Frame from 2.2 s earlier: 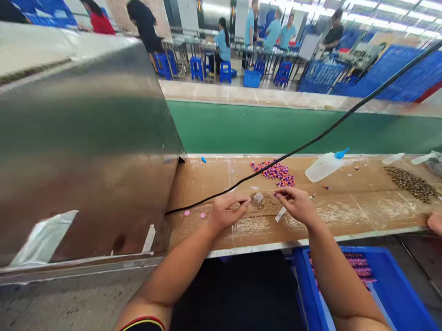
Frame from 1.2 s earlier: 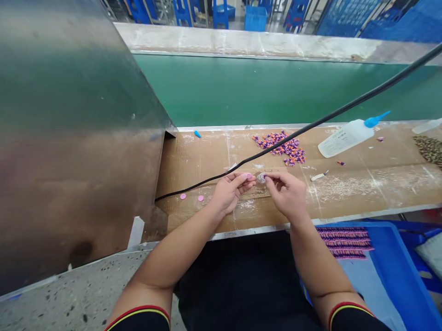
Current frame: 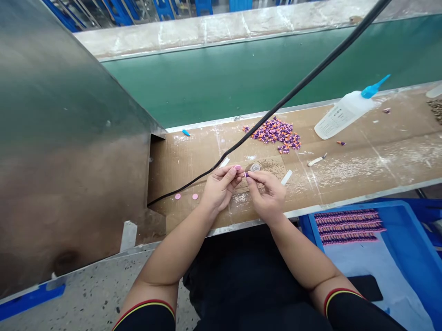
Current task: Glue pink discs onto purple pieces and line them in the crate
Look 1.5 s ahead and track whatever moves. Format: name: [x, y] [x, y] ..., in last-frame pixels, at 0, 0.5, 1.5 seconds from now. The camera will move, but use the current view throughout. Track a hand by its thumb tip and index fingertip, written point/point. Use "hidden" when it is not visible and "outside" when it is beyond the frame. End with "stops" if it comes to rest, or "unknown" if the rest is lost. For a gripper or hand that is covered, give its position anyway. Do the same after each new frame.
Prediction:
left hand: [238, 168]/[236, 167] [241, 170]/[238, 170] [244, 174]/[245, 172]

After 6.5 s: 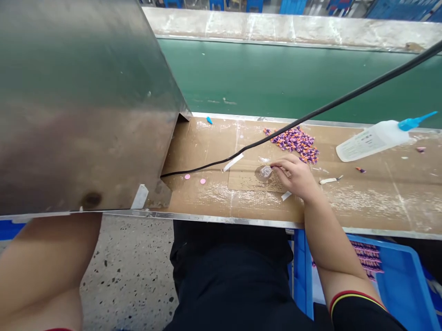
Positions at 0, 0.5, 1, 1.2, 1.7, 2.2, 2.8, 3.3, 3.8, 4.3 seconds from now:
pink disc: hidden hidden hidden [164, 232] [258, 175] [261, 171] [259, 172] [260, 173] [261, 174] [289, 180]
small purple and orange piece: [271, 166] [266, 168] [310, 166] [273, 164] [281, 182] [272, 173] [262, 174] [261, 175] [263, 176] [292, 183]
right hand: [274, 167]/[269, 166] [268, 168]/[263, 168] [300, 166]/[298, 159] [276, 165]/[272, 164] [285, 185]/[279, 181] [275, 178]/[270, 172] [263, 177]/[261, 171] [262, 177]/[260, 173] [263, 178]/[263, 173] [292, 185]/[292, 182]

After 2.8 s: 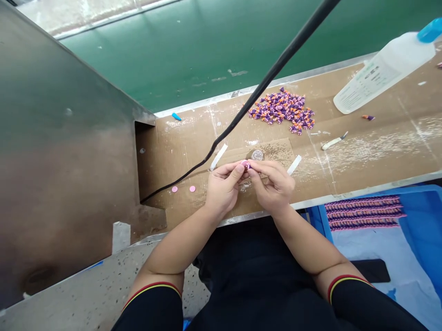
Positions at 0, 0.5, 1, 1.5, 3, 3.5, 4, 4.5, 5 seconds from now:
pink disc: [245, 165] [246, 166] [248, 167] [282, 164] hidden hidden hidden hidden hidden
small purple and orange piece: [248, 166] [248, 168] [250, 169] [287, 167] hidden hidden hidden hidden hidden
left hand: [246, 165]/[246, 163] [248, 168]/[249, 165] [249, 170]/[251, 164] [257, 174]/[254, 158] [256, 166]/[248, 166] [252, 165]/[246, 164] unknown
right hand: [251, 169]/[246, 165] [250, 170]/[245, 167] [252, 170]/[248, 166] [288, 168]/[287, 165] [392, 245]/[404, 255] [361, 251]/[395, 277] [365, 254]/[397, 280] [365, 257]/[390, 271] [354, 251]/[372, 254]

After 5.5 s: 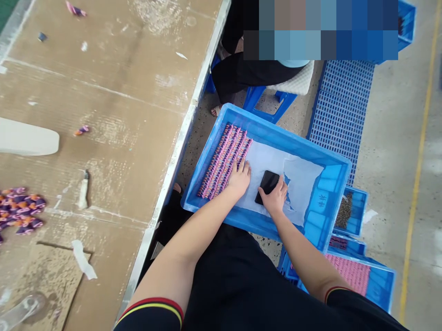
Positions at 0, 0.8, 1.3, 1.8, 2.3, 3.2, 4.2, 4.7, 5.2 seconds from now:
left hand: [245, 176]/[251, 168] [246, 176]/[254, 169] [245, 200]/[247, 194] [243, 205]/[241, 208] [243, 204]/[241, 207] [244, 203]/[241, 206] [244, 203]/[242, 206] [243, 204]/[242, 207] [246, 208]/[245, 206]
right hand: [259, 187]/[280, 176] [278, 185]/[286, 177] [275, 186]/[281, 178] [275, 185]/[280, 178] [276, 185]/[280, 178] [276, 185]/[281, 178] [275, 185]/[280, 178] [275, 184]/[280, 178] [267, 187]/[283, 179]

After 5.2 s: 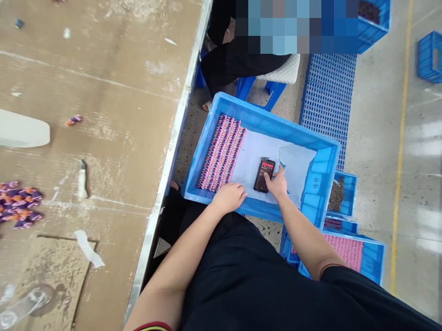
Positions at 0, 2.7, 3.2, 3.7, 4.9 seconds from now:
left hand: [244, 193]/[243, 192] outside unknown
right hand: [263, 174]/[278, 165] [38, 248]/[54, 239] [15, 270]/[31, 249] outside/[18, 324] outside

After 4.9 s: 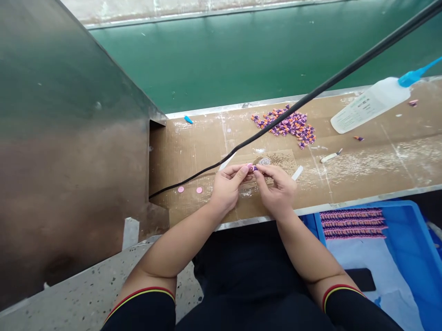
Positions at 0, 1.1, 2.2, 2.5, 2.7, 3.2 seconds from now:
pink disc: [249, 167] [252, 170] [324, 176] [411, 227] [388, 233] [386, 232]
small purple and orange piece: [255, 168] [254, 171] [329, 176] [416, 228] [394, 233] [390, 233]
left hand: [252, 167]/[249, 167] [255, 172]/[252, 169] [260, 170]/[251, 167] [266, 170]/[254, 166] [258, 170]/[251, 161] [252, 168]/[247, 159]
right hand: [256, 171]/[251, 168] [256, 173]/[250, 171] [331, 178]/[327, 176] [409, 227]/[405, 225] [396, 235]/[390, 233] [390, 236]/[383, 231]

